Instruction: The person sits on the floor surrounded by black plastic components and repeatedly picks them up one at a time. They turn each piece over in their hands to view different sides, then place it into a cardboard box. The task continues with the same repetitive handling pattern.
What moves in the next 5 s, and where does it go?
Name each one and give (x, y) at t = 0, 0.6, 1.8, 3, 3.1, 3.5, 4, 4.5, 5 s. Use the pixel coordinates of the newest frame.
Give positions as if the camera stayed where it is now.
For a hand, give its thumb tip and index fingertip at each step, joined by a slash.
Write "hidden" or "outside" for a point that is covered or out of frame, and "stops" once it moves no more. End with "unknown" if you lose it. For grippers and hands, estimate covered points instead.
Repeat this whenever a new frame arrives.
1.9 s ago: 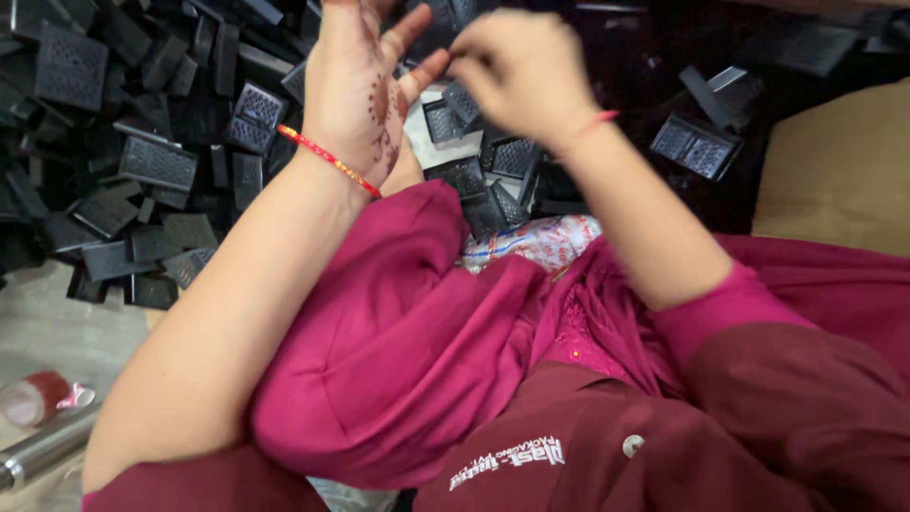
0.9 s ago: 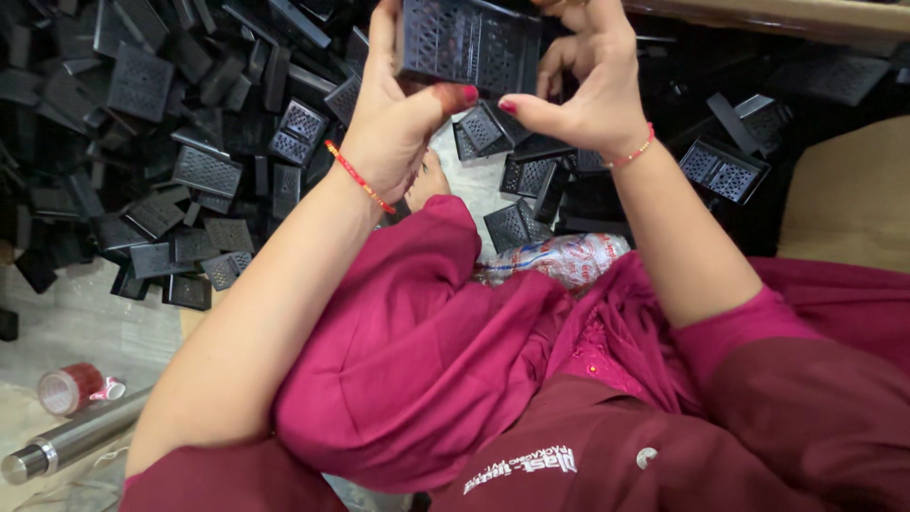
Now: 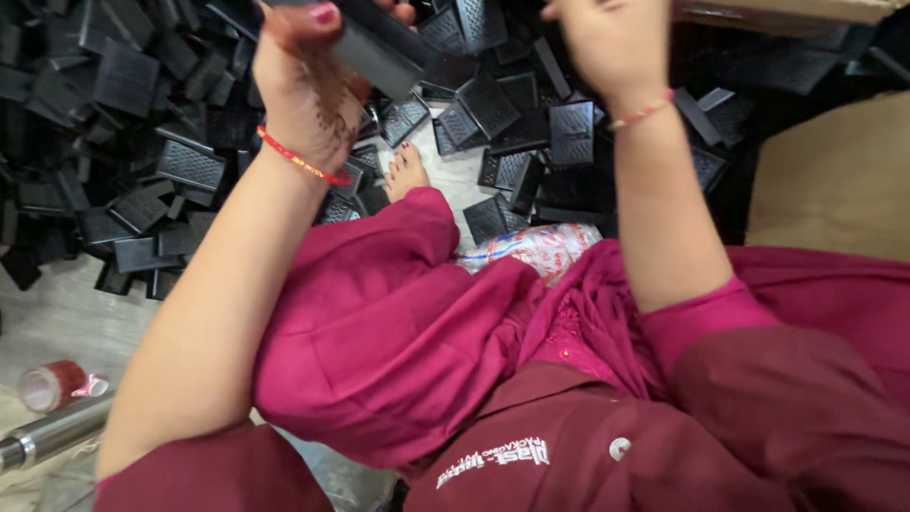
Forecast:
black perforated plastic tray: (363, 40) (365, 137) (362, 310) (347, 320) (342, 324) (427, 269) (422, 259) (471, 170) (456, 181)
black perforated plastic lid: hidden hidden hidden hidden hidden hidden hidden (448, 309) (453, 379)
left hand: (310, 6)/outside (275, 172)/(325, 152) (412, 488)/(385, 432) (361, 485)/(330, 442) (353, 494)/(324, 451) (362, 443)/(324, 403) (376, 421)/(348, 381) (400, 303)/(367, 239) (432, 381)/(410, 299)
right hand: (529, 2)/(525, 7) (477, 212)/(473, 174) (404, 278)/(392, 249) (390, 323)/(384, 305) (404, 309)/(398, 292) (480, 281)/(466, 264) (462, 303)/(458, 264) (474, 329)/(448, 280) (439, 395)/(460, 367)

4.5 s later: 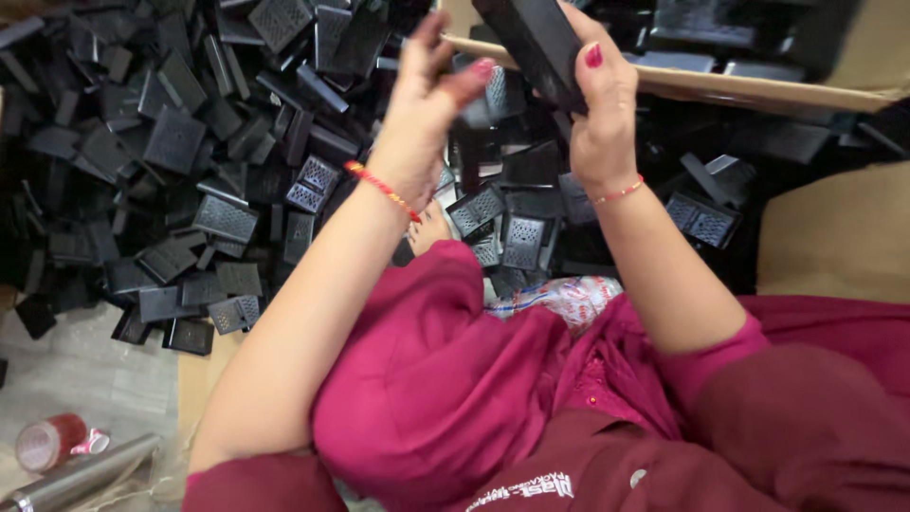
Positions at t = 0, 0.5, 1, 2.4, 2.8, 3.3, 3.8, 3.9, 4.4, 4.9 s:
black perforated plastic tray: (529, 43) (527, 62) (468, 97) (464, 117) (442, 132) (429, 157) (425, 170) (420, 170) (425, 189) (410, 220)
black perforated plastic lid: (547, 50) (570, 88) (524, 115) (502, 125) (474, 137) (459, 165) (454, 178) (447, 178) (453, 198) (434, 226)
left hand: (479, 71)/(440, 1) (530, 126)/outside (476, 156)/(468, 21) (459, 138)/(451, 20) (451, 156)/(437, 44) (439, 183)/(428, 67) (435, 203)/(420, 85) (437, 212)/(419, 89) (439, 236)/(420, 110) (418, 243)/(407, 120)
right hand: (587, 55)/(547, 17) (540, 139)/(587, 52) (503, 159)/(546, 74) (530, 167)/(528, 86) (494, 189)/(479, 110) (480, 210)/(462, 134) (476, 227)/(452, 160) (476, 230)/(453, 167) (479, 253)/(453, 203) (445, 332)/(432, 208)

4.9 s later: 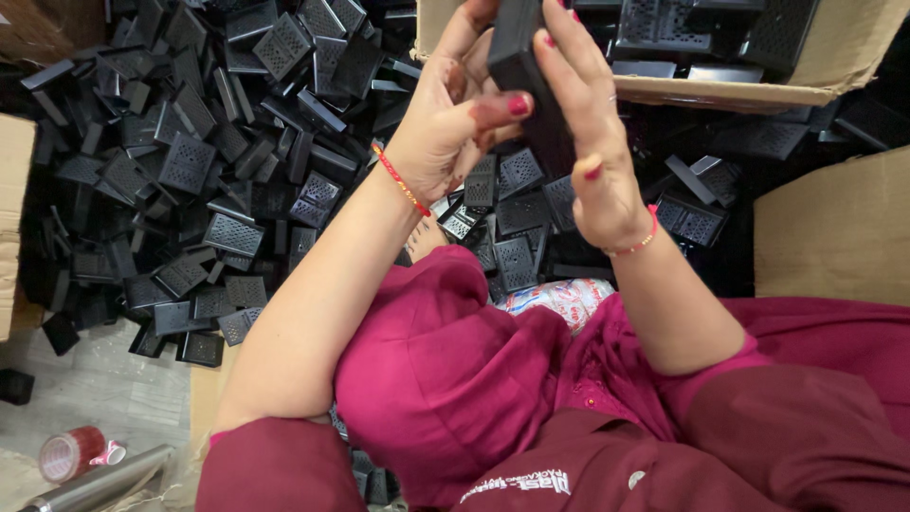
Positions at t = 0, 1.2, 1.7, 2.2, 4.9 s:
black perforated plastic tray: (519, 74) (518, 135) hidden hidden hidden
black perforated plastic lid: (543, 78) (522, 112) hidden hidden hidden
left hand: (521, 106)/outside (439, 86)/(461, 64) (391, 67)/(399, 72) (401, 65)/(441, 63) (486, 142)/(495, 120)
right hand: (564, 167)/(550, 46) (538, 155)/(550, 87) unknown

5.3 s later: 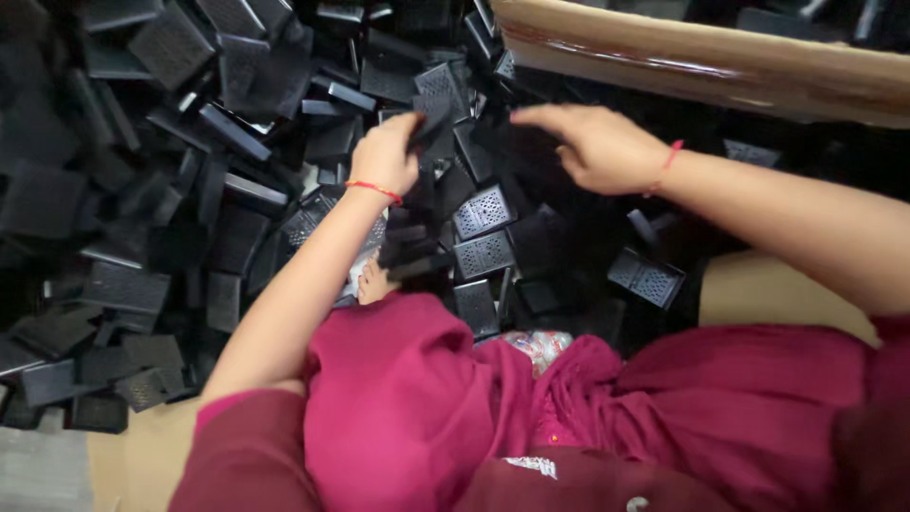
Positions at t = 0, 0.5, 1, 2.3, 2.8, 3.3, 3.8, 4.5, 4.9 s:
black perforated plastic tray: (429, 125) (515, 18) (622, 58) (585, 94) (553, 86) (569, 37) hidden hidden hidden
black perforated plastic lid: (529, 146) (639, 12) (654, 57) (606, 84) (561, 53) (575, 24) hidden hidden hidden
left hand: (416, 147)/(422, 116) outside (586, 41)/outside (586, 137)/outside (426, 4)/outside (432, 5)/(470, 24) (431, 180)/(438, 149) (444, 210)/(478, 179) (463, 194)/(463, 132)
right hand: (566, 152)/(521, 116) outside (660, 85)/outside (623, 205)/(620, 40) (612, 138)/(652, 46) (636, 51)/(635, 73) (716, 103)/(714, 91) (502, 248)/(478, 202) (517, 176)/(519, 143)

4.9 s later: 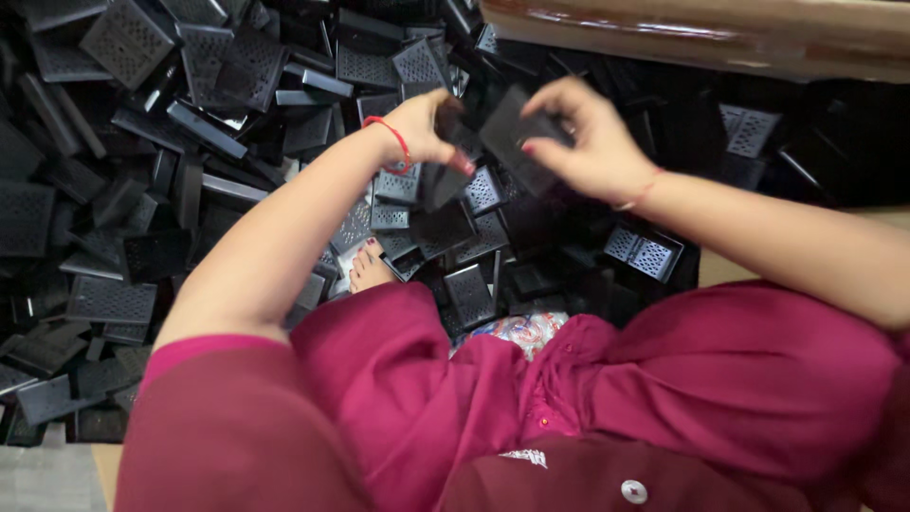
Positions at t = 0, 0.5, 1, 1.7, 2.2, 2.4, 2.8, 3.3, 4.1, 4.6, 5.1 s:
black perforated plastic tray: (449, 156) (566, 99) (634, 90) (609, 100) (591, 106) (593, 105) (608, 95) hidden hidden hidden hidden
black perforated plastic lid: (526, 139) (616, 87) (669, 78) (627, 90) (598, 75) (600, 72) (615, 69) hidden hidden hidden hidden
black perforated plastic tray: hidden hidden hidden hidden hidden hidden hidden hidden hidden (419, 185) (523, 153)
black perforated plastic lid: hidden hidden hidden hidden hidden hidden hidden hidden hidden (523, 173) (549, 150)
left hand: (468, 170)/(462, 105) (598, 125)/outside (667, 127)/outside (650, 129)/outside (556, 47)/(529, 28) (539, 45)/(524, 43) (551, 17)/(543, 3) outside (435, 143)/(466, 109) (399, 173)/(405, 168) (525, 125)/(550, 94)
right hand: (526, 146)/(526, 111) (610, 146)/(650, 18) (682, 133)/(714, 17) (608, 159)/(655, 33) (649, 149)/(642, 63) (655, 120)/(644, 58) (618, 144)/(673, 20) (829, 9)/(834, 6) (523, 240)/(495, 194) (533, 184)/(531, 158) (576, 135)/(574, 93)

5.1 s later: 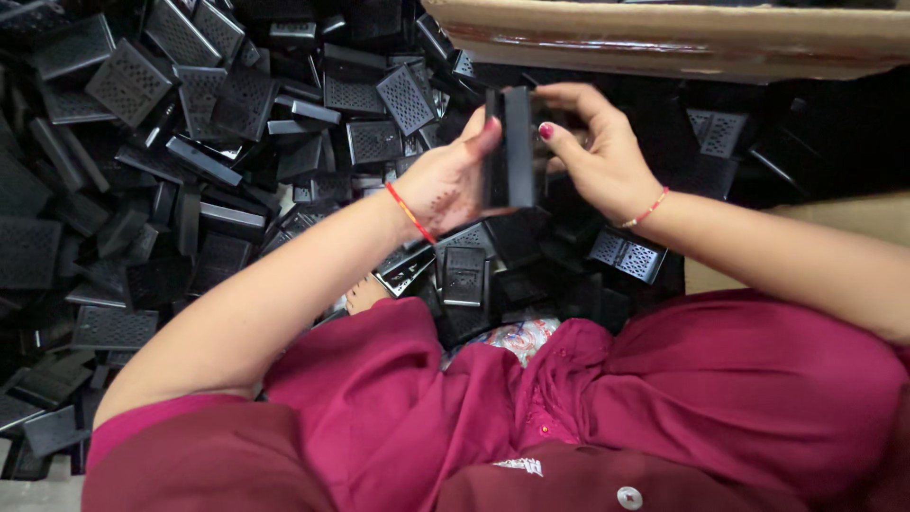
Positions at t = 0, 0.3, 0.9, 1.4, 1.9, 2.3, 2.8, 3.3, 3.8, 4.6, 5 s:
black perforated plastic tray: (495, 149) (518, 152) (547, 126) (533, 125) hidden hidden hidden hidden hidden hidden hidden
black perforated plastic lid: (522, 146) (547, 138) (561, 117) (539, 98) hidden hidden hidden hidden hidden hidden hidden
black perforated plastic tray: (373, 141) (373, 141) (373, 141) (373, 141) (373, 141) (373, 141) (373, 141) (373, 141) (356, 113) (351, 115) (452, 152)
black perforated plastic lid: hidden hidden hidden hidden hidden hidden hidden (460, 221) (460, 221) (464, 203) (525, 139)
left hand: (492, 120)/(518, 92) (515, 127)/(518, 63) (557, 139)/(529, 76) (480, 80)/(494, 77) (454, 75)/(474, 34) (421, 107)/(413, 105) (396, 205)/(414, 185) (386, 250)/(426, 226) (381, 165)/(395, 147) (384, 114)/(421, 130) (459, 117)/(517, 122)
right hand: (546, 130)/(542, 91) (547, 178)/(559, 61) (571, 156)/(560, 69) (569, 147)/(567, 88) (730, 61)/(752, 41) (657, 106)/(665, 93) (479, 239)/(446, 203) (510, 216)/(494, 207) (470, 222)/(436, 194) (509, 208)/(508, 198) (555, 102)/(539, 108)

